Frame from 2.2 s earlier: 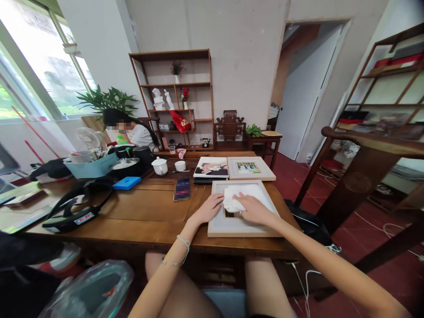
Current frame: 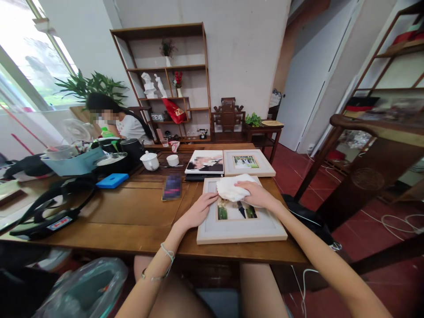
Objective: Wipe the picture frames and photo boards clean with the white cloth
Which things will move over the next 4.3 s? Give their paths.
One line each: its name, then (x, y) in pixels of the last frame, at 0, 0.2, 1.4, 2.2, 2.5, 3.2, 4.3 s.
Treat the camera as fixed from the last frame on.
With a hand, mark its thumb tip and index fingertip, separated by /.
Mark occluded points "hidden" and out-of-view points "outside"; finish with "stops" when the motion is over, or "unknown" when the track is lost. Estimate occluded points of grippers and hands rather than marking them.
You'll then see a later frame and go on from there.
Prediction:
white cloth: (235, 186) (236, 187) (247, 193) (258, 194) (240, 222) (243, 180) (263, 214)
right hand: (247, 198)/(233, 190) (248, 196)/(236, 184) (245, 206)/(239, 197) (264, 211)/(254, 198) (239, 240)/(231, 228) (242, 189)/(236, 186) (255, 222)/(251, 221)

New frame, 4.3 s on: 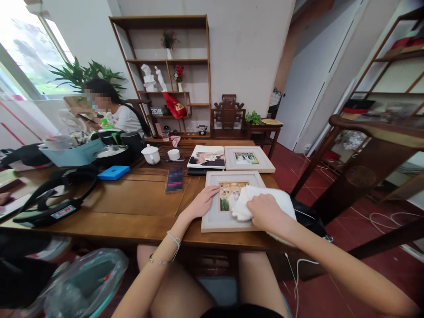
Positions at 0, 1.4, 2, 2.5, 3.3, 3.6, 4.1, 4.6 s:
white cloth: (264, 206) (255, 185) (254, 206) (256, 180) (252, 185) (252, 185) (241, 203) (234, 207)
right hand: (256, 214)/(252, 212) (255, 197)/(244, 184) (255, 221)/(241, 206) (255, 191)/(247, 177) (253, 198)/(243, 182) (248, 197)/(242, 182) (239, 219)/(232, 207) (228, 221)/(226, 213)

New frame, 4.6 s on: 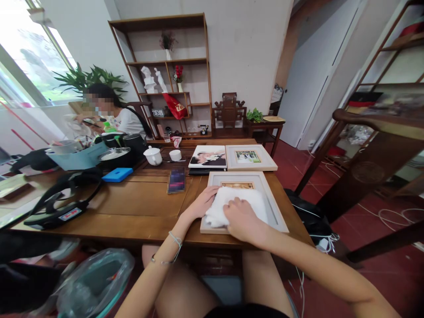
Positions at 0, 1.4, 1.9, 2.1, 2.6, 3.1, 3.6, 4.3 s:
white cloth: (236, 207) (239, 179) (258, 213) (249, 207) (253, 185) (250, 193) (252, 185) (249, 172)
right hand: (230, 221)/(228, 213) (246, 188)/(237, 185) (258, 228)/(249, 223) (253, 223)/(242, 214) (253, 198)/(242, 183) (256, 209)/(240, 191) (250, 196)/(245, 189) (248, 182)/(243, 174)

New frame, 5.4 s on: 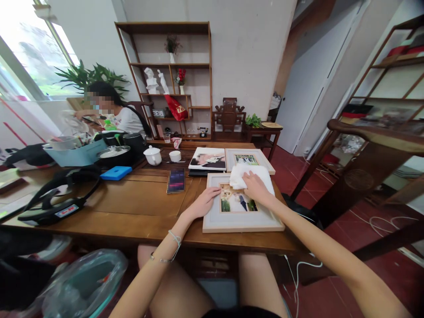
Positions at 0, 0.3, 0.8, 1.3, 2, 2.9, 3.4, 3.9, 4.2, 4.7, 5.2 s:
white cloth: (250, 178) (237, 210) (248, 187) (245, 220) (257, 180) (253, 178) (247, 217) (251, 176) (243, 200) (248, 195) (242, 191)
right hand: (248, 187)/(243, 179) (235, 224)/(231, 217) (243, 197)/(241, 192) (255, 231)/(244, 232) (255, 189)/(248, 183) (250, 186)/(245, 179) (250, 229)/(239, 224) (248, 186)/(243, 175) (241, 213)/(234, 205) (250, 209)/(238, 194) (238, 201)/(232, 190)

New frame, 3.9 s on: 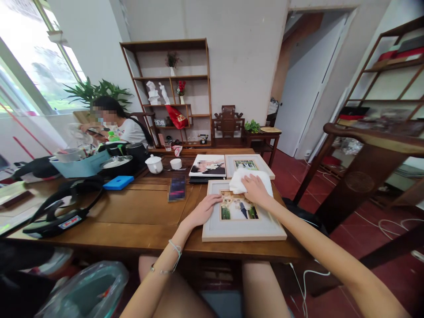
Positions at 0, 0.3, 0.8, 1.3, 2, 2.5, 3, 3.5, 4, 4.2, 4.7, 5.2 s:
white cloth: (250, 182) (243, 207) (248, 201) (242, 197) (253, 219) (229, 182) (258, 189) (242, 226) (249, 188) (238, 208) (254, 201) (229, 201)
left hand: (212, 205)/(225, 201) (212, 206)/(224, 199) (212, 206)/(224, 198) (213, 206)/(224, 198) (213, 205)/(224, 198) (212, 206)/(225, 198) (212, 206)/(224, 199) (212, 207)/(224, 199) (213, 206)/(225, 198) (215, 206)/(224, 198) (215, 203)/(213, 188) (209, 198)/(207, 189)
right hand: (248, 192)/(242, 181) (241, 220)/(234, 212) (251, 215)/(238, 200) (238, 208)/(232, 197) (255, 228)/(238, 223) (235, 194)/(223, 187) (256, 196)/(245, 191) (243, 244)/(230, 233) (244, 199)/(239, 185) (234, 225)/(227, 208) (255, 215)/(240, 200) (232, 213)/(216, 207)

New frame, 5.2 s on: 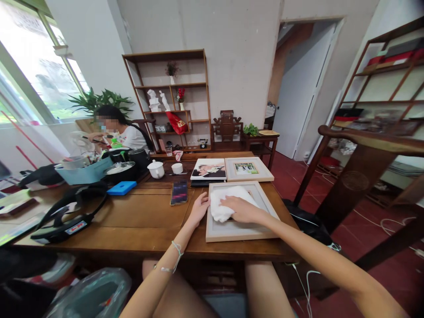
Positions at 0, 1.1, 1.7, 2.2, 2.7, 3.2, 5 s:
white cloth: (231, 203) (281, 225) (275, 215) stops
light wooden frame with wedding couple photo: (241, 209) (207, 201) (246, 158) (246, 165) (246, 169) (247, 168) (249, 166)
left hand: (211, 200)/(208, 192) (176, 192)/(182, 192) (228, 152)/(227, 154) unknown
right hand: (233, 214)/(218, 209) (282, 238)/(267, 217) (267, 161)/(267, 161) (266, 166)/(267, 168) (267, 170)/(268, 172) (266, 171)/(265, 172) unknown

